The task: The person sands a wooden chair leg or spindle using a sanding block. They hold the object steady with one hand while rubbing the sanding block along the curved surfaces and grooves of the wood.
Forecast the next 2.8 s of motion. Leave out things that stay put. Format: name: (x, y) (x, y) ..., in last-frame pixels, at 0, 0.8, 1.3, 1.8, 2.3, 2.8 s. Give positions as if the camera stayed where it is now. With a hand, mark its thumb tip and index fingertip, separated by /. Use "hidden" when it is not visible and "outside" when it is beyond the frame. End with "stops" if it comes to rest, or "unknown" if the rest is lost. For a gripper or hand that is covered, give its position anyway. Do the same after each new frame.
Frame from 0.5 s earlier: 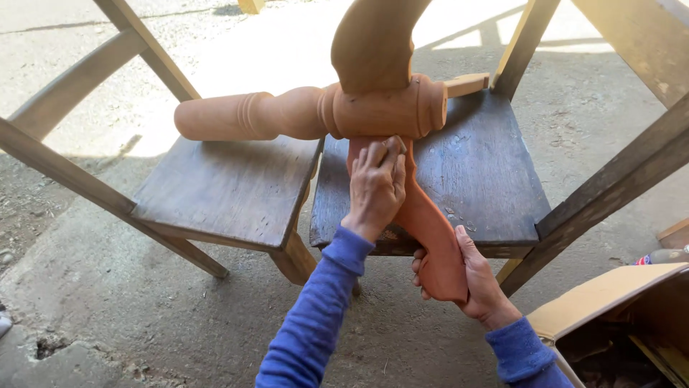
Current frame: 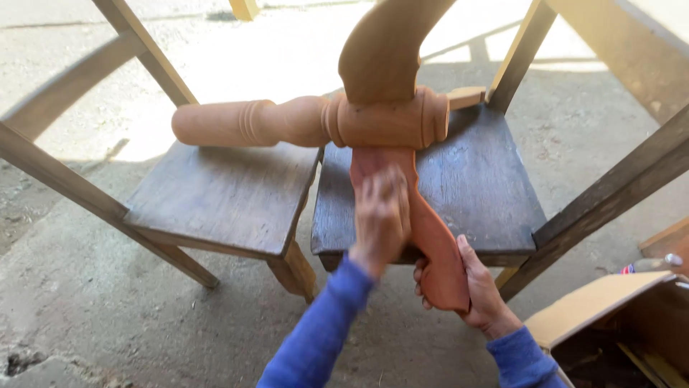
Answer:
small sanding block: (385, 176) (365, 162) (360, 171) (354, 155) (359, 186) (350, 157)
left hand: (404, 192)/(403, 173) (374, 174)/(365, 156) (357, 177)/(359, 164) (350, 168)/(353, 158) (359, 189)/(358, 177) (355, 172)/(354, 159)

